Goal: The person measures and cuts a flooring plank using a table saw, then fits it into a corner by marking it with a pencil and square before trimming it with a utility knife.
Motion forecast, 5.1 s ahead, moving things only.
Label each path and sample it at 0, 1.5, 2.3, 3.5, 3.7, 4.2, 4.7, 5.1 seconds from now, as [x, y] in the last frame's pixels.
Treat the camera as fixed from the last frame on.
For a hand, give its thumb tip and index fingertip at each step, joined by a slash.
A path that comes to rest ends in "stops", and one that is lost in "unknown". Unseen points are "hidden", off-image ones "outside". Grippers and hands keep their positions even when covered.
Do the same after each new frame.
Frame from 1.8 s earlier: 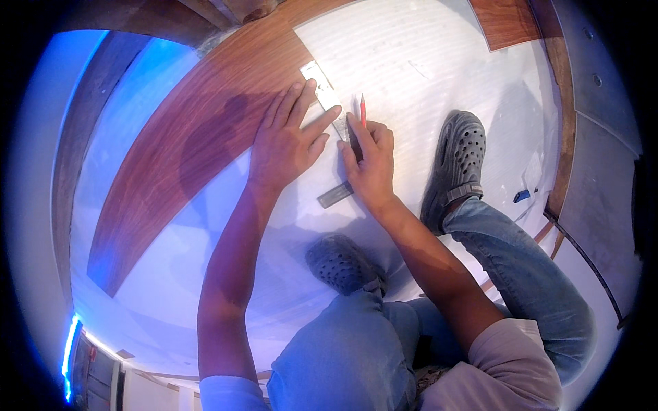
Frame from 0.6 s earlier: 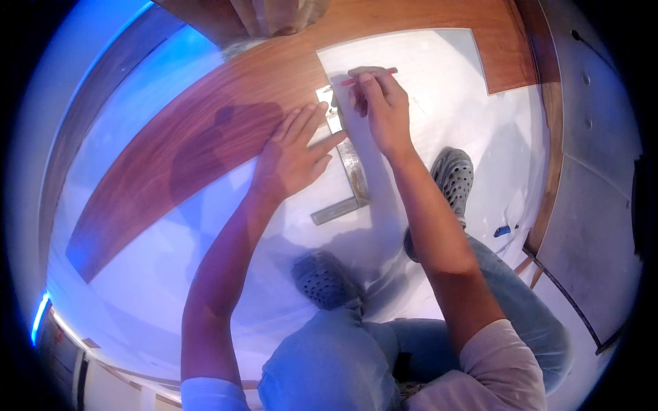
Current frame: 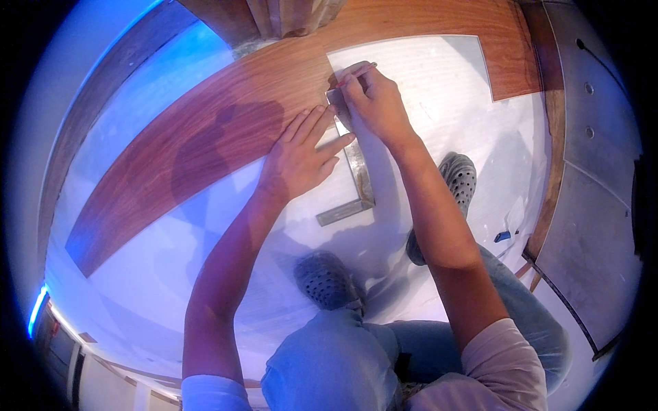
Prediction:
metal try square: [354, 157] [315, 103] [308, 106] [304, 108] [301, 111] stops
red pencil: [355, 75] [380, 102] [377, 105] [367, 75] [359, 79] [309, 85] [331, 78] [331, 81]
left hand: [335, 158]/[353, 136] [300, 129]/[302, 109] [310, 138]/[314, 116] [314, 136]/[315, 115] [313, 139]/[315, 115] [317, 140]/[315, 125] [315, 138]/[315, 119] [314, 138]/[316, 118]
right hand: [346, 76]/[343, 79] [357, 124]/[368, 103] [356, 128]/[366, 104] [359, 74]/[347, 77] [352, 82]/[341, 87] [302, 95]/[302, 99] [320, 86]/[320, 88] [318, 80]/[313, 86]

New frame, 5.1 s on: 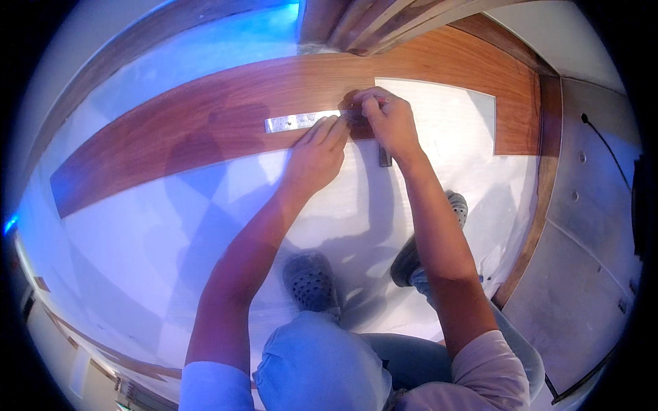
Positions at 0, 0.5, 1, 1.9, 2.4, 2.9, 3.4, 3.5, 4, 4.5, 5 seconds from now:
metal try square: [331, 117] [340, 114] [332, 173] [310, 93] [304, 80] [300, 83] stops
red pencil: [372, 100] [407, 112] [390, 181] [333, 98] [327, 88] [320, 87] stops
left hand: [339, 145]/[346, 128] [340, 146]/[348, 126] [312, 173]/[323, 156] [286, 44]/[285, 35] [289, 29]/[288, 19] [289, 32]/[296, 19] stops
right hand: [363, 95]/[355, 99] [384, 130]/[397, 114] [361, 201]/[374, 180] [304, 116]/[320, 99] [296, 105]/[315, 85] [293, 106]/[312, 82] stops

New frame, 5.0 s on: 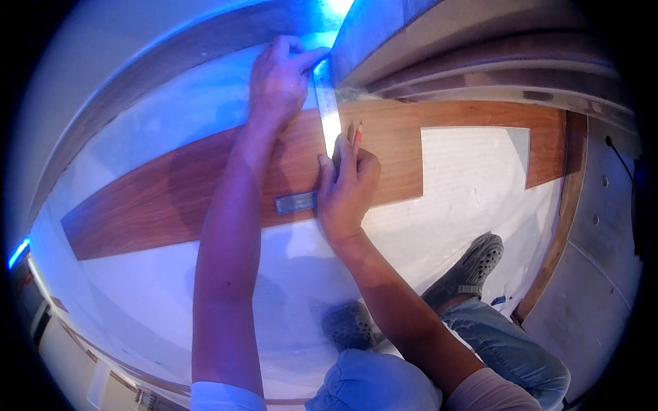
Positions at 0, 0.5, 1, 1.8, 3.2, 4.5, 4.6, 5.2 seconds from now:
metal try square: [332, 130] [335, 134] [341, 207] [350, 202] [354, 211] [354, 209] [354, 210] [333, 157]
red pencil: [358, 139] [360, 141] [374, 212] [376, 209] [384, 132] [379, 131] [390, 136] [366, 203]
left hand: [310, 65]/[324, 49] [310, 64]/[326, 52] [298, 63]/[307, 47] [314, 185]/[340, 169] [320, 189]/[342, 172] [322, 190]/[343, 173] [323, 191]/[343, 174] [335, 194]/[323, 171]
right hand: [327, 160]/[344, 135] [327, 163]/[347, 137] [343, 234]/[360, 211] [346, 230]/[361, 209] [379, 127]/[367, 130] [370, 131]/[364, 129] [386, 140]/[379, 138] [329, 225]/[348, 203]

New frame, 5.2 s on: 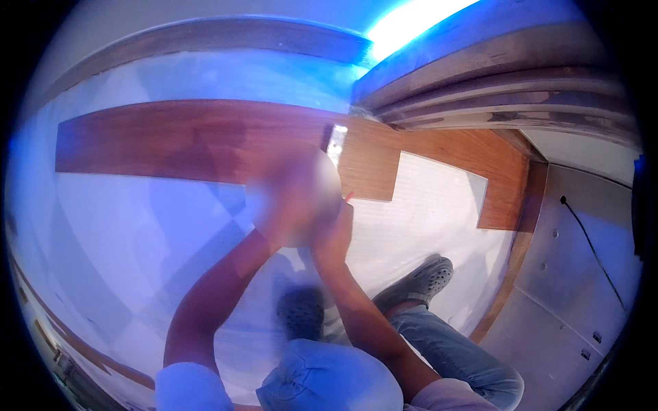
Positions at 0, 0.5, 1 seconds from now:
metal try square: [333, 154] [272, 89] [312, 75]
left hand: [327, 182]/[322, 162] [266, 100]/[272, 84] [309, 84]/[322, 68]
right hand: [313, 209]/[333, 194] [293, 152]/[295, 135] [298, 159]/[293, 142]

